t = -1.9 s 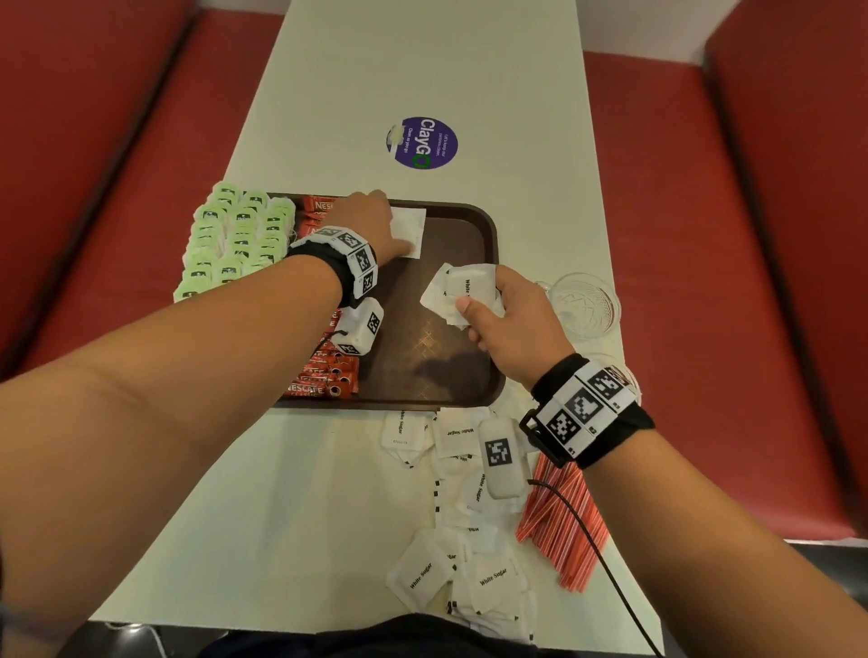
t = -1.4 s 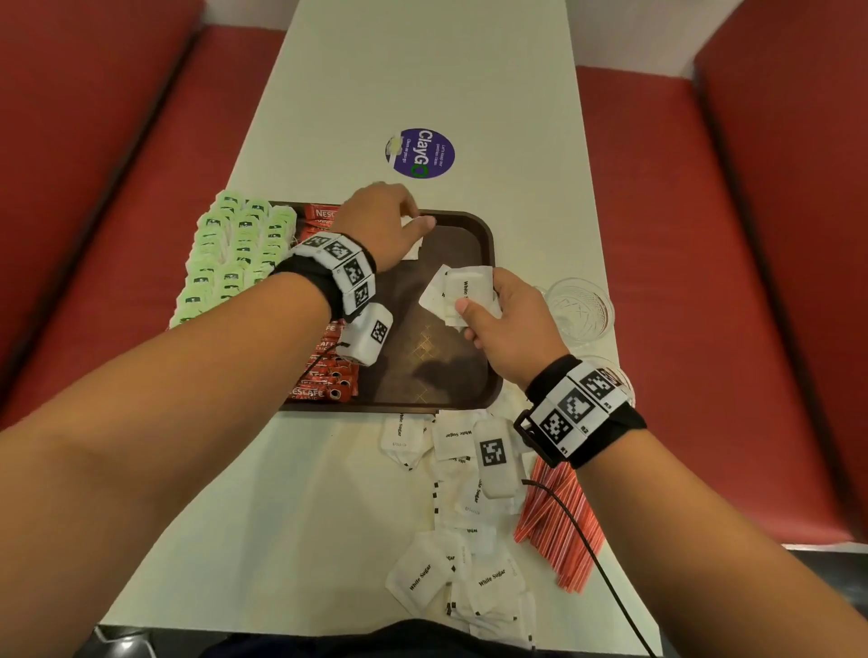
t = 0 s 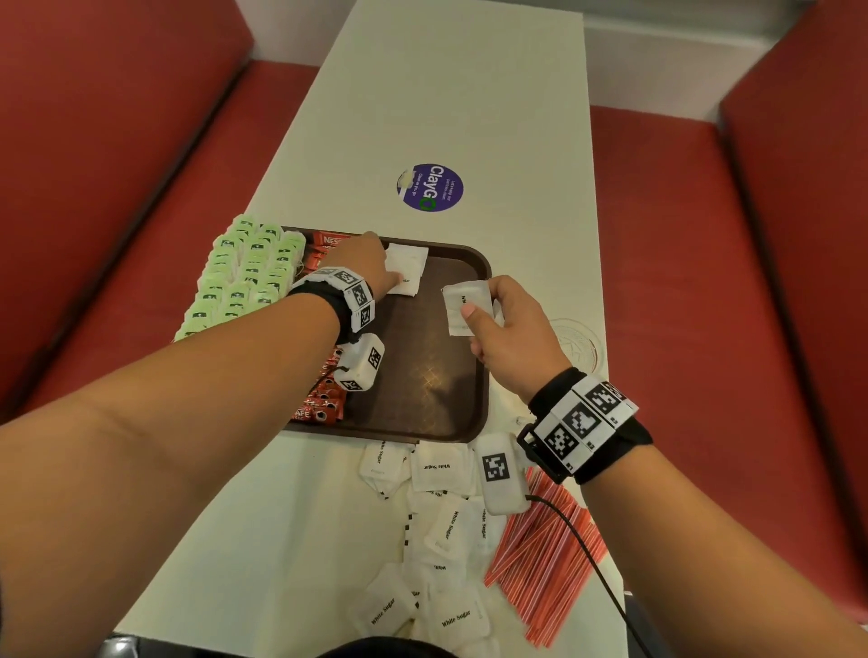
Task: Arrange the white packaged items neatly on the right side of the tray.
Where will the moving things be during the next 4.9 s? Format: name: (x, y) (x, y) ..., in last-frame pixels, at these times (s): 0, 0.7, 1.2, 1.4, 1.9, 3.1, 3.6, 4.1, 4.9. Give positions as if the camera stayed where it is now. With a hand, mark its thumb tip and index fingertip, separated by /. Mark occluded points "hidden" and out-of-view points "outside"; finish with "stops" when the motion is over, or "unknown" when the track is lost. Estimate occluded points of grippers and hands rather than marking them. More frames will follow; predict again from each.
white sugar packet: (406, 269) (402, 246) (402, 246) (402, 246) (402, 246) (402, 246) (402, 246) (402, 246) hidden
white sugar packet: (467, 307) (456, 303) (455, 303) (463, 301) (398, 292) hidden (396, 303) hidden hidden
white sugar packet: hidden hidden (448, 326) (451, 324) (501, 292) (471, 300) (399, 284) stops
white sugar packet: (441, 468) (441, 468) (441, 468) (441, 468) (441, 468) (441, 468) (441, 468) (435, 465) (448, 450)
left hand: (398, 272)/(375, 251) (449, 244)/(433, 266) (448, 298)/(449, 297) (448, 289)/(456, 291) (389, 279)/(386, 278) (464, 295)/(459, 292) (388, 286)/(382, 284) (394, 270)/(383, 252) (424, 470)/(403, 461)
right hand: (466, 300)/(466, 295) (464, 304)/(466, 297) (456, 308)/(459, 303) (463, 306)/(464, 300) (485, 310)/(498, 289) (475, 290)/(480, 285) (445, 357)/(456, 349) (433, 461)/(441, 426) (430, 474)/(447, 470)

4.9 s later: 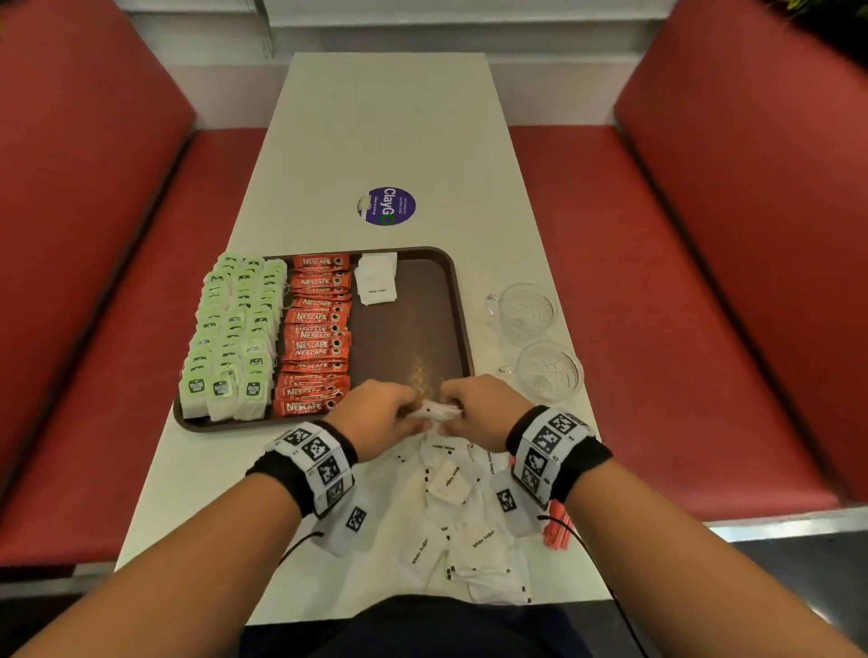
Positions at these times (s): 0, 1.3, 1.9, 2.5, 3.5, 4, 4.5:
white sugar packet: (430, 411) (371, 303) (380, 292) hidden hidden hidden hidden
white sugar packet: (449, 410) (420, 320) (418, 318) (412, 305) (380, 295) stops
white sugar packet: hidden hidden hidden hidden (400, 427) (408, 433) (391, 448)
left hand: (432, 425)/(412, 424) (364, 302)/(356, 290) (371, 292)/(354, 269) (407, 299)/(406, 296) (393, 316)/(381, 316) (405, 448)/(403, 436) (395, 469)/(401, 420)
right hand: (438, 426)/(451, 417) (423, 318)/(432, 325) (421, 307)/(420, 312) (425, 293)/(422, 307) (444, 430)/(445, 406) (445, 430)/(451, 408) (452, 443)/(456, 413)

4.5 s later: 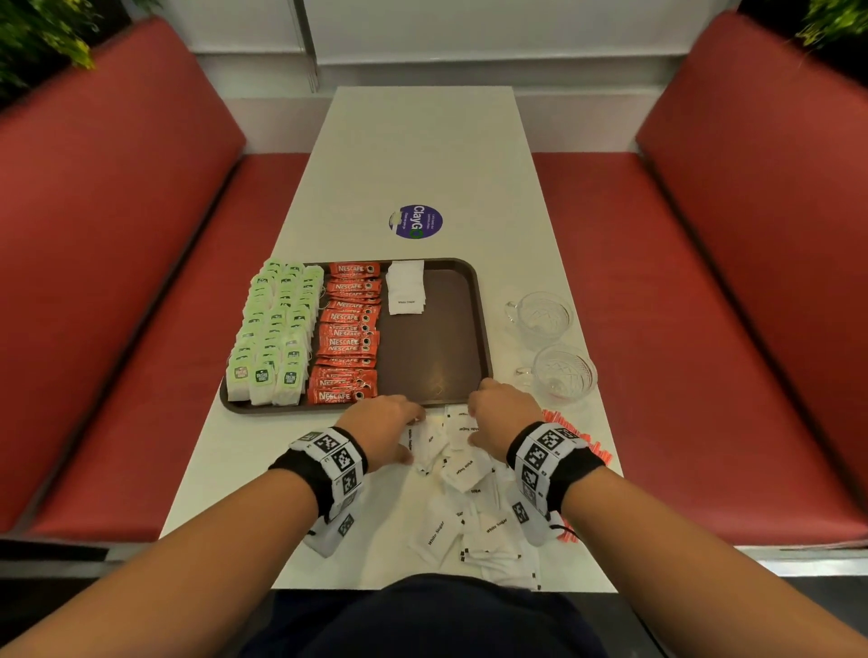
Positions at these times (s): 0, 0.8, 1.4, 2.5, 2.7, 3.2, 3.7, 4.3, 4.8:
white sugar packet: (412, 437) (421, 370) (396, 306) hidden hidden hidden hidden hidden hidden
white sugar packet: (462, 429) (453, 368) (447, 324) (423, 318) (408, 320) (411, 312) stops
white sugar packet: hidden hidden hidden hidden hidden hidden (434, 433) (431, 437) (414, 399)
left hand: (415, 456)/(422, 413) (415, 355)/(417, 362) (393, 309)/(380, 293) (419, 312)/(417, 306) (405, 315)/(397, 308) (410, 308)/(394, 290) (442, 444)/(439, 421) (433, 451)/(430, 433) (420, 399)/(422, 394)
right hand: (469, 436)/(473, 408) (437, 380)/(440, 370) (446, 329)/(451, 329) (438, 330)/(448, 313) (442, 366)/(450, 355) (465, 412)/(478, 388) (472, 423)/(485, 384) (461, 421)/(490, 378) (485, 414)/(487, 410)

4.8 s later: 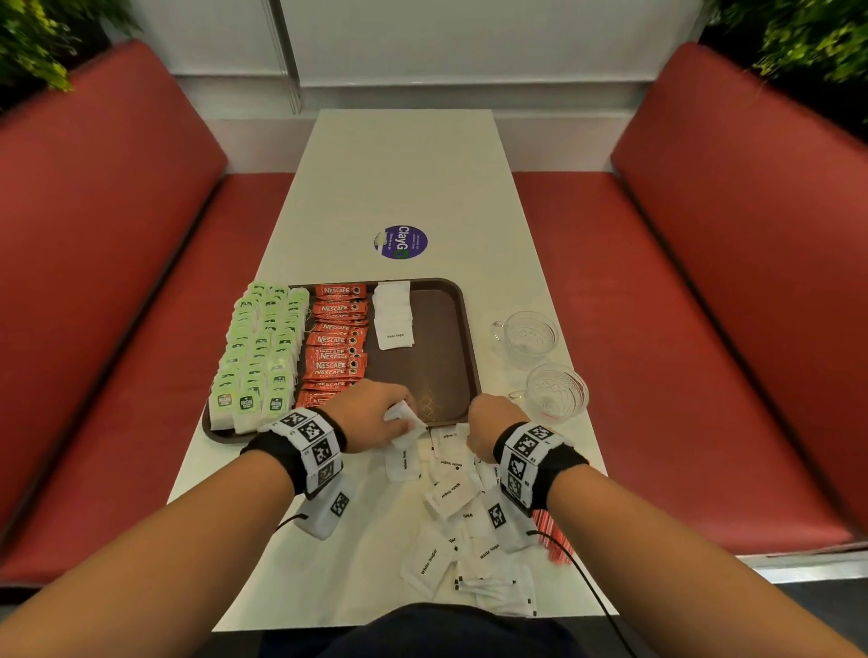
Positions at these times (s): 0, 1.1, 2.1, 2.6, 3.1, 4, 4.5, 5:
white sugar packet: (404, 423) (402, 349) (391, 335) (392, 335) hidden hidden hidden hidden
white sugar packet: hidden (426, 355) (409, 337) (416, 323) (408, 315) (398, 342) (401, 332) (394, 331)
left hand: (410, 423)/(411, 417) (409, 361)/(406, 358) (392, 339)/(371, 323) (376, 308)/(372, 301) (406, 316)/(405, 315) (395, 353)/(392, 338) (397, 339)/(392, 327) (405, 435)/(410, 430)
right hand: (475, 435)/(477, 431) (413, 360)/(417, 361) (400, 298)/(400, 307) (404, 292)/(402, 306) (415, 287)/(405, 300) (398, 306)/(395, 287) (401, 305)/(395, 282) (425, 384)/(425, 380)

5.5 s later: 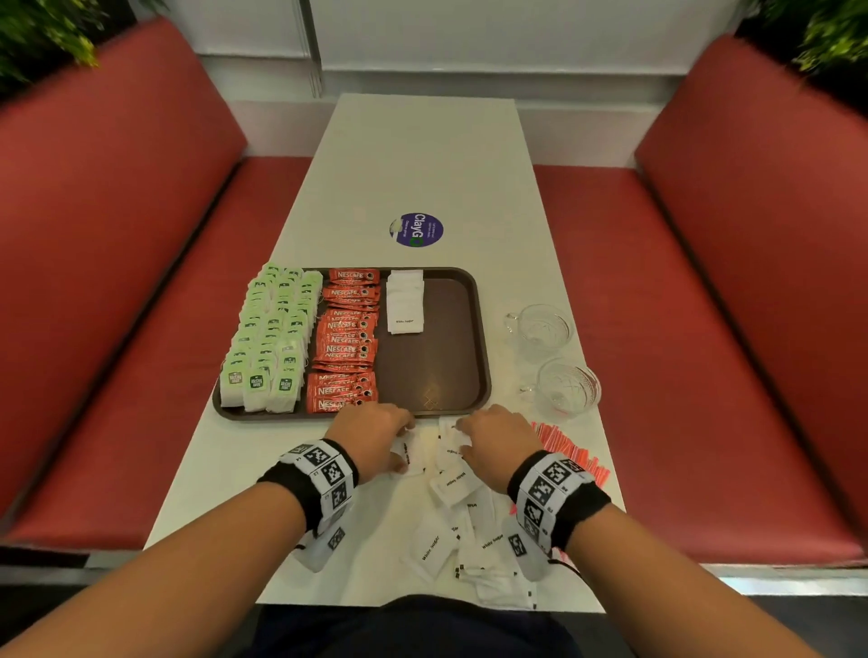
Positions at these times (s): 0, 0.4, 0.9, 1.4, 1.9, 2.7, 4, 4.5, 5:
white sugar packet: (404, 448) (405, 463) (399, 412) (413, 354) (408, 327) (404, 322) hidden hidden hidden
white sugar packet: (456, 437) (456, 441) (452, 396) (448, 347) (441, 316) (431, 311) (406, 333) stops
left hand: (412, 464)/(412, 425) (411, 481)/(403, 453) (391, 421)/(412, 406) (411, 351)/(408, 348) (398, 329)/(391, 315) (412, 292)/(406, 299) (405, 342)/(390, 312) (450, 464)/(441, 445) (450, 497)/(456, 454)
right hand: (462, 440)/(462, 432) (461, 452)/(463, 433) (463, 435)/(463, 427) (445, 353)/(442, 347) (427, 319)/(427, 317) (440, 304)/(442, 306) (425, 341)/(425, 342) (463, 419)/(461, 405) (481, 438)/(478, 420)

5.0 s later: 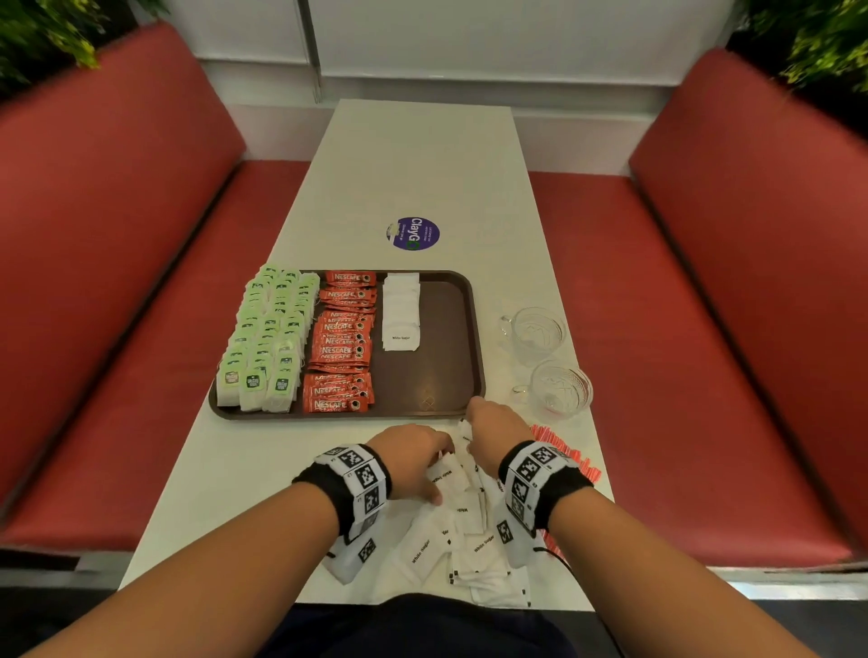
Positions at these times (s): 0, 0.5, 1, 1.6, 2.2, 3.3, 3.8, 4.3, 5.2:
white sugar packet: (446, 476) (422, 421) (415, 361) (401, 339) hidden hidden hidden hidden hidden
white sugar packet: (465, 431) (468, 414) (445, 368) (430, 354) (406, 348) (401, 341) stops
white sugar packet: hidden hidden hidden hidden hidden hidden (454, 457) (458, 460) (418, 367)
white sugar packet: hidden hidden hidden hidden hidden hidden hidden (492, 479) (449, 362)
left hand: (444, 496)/(450, 453) (428, 425)/(423, 419) (407, 365)/(410, 352) (390, 337)/(382, 324) (400, 337)/(398, 335) (402, 340)/(390, 334) (451, 461)/(461, 439) (452, 465)/(459, 449) (413, 366)/(412, 372)
right hand: (474, 438)/(472, 420) (467, 416)/(478, 418) (420, 365)/(421, 368) (434, 346)/(436, 350) (417, 330)/(411, 329) (428, 352)/(427, 337) (497, 454)/(483, 434) (495, 484)/(490, 458) (427, 362)/(426, 361)

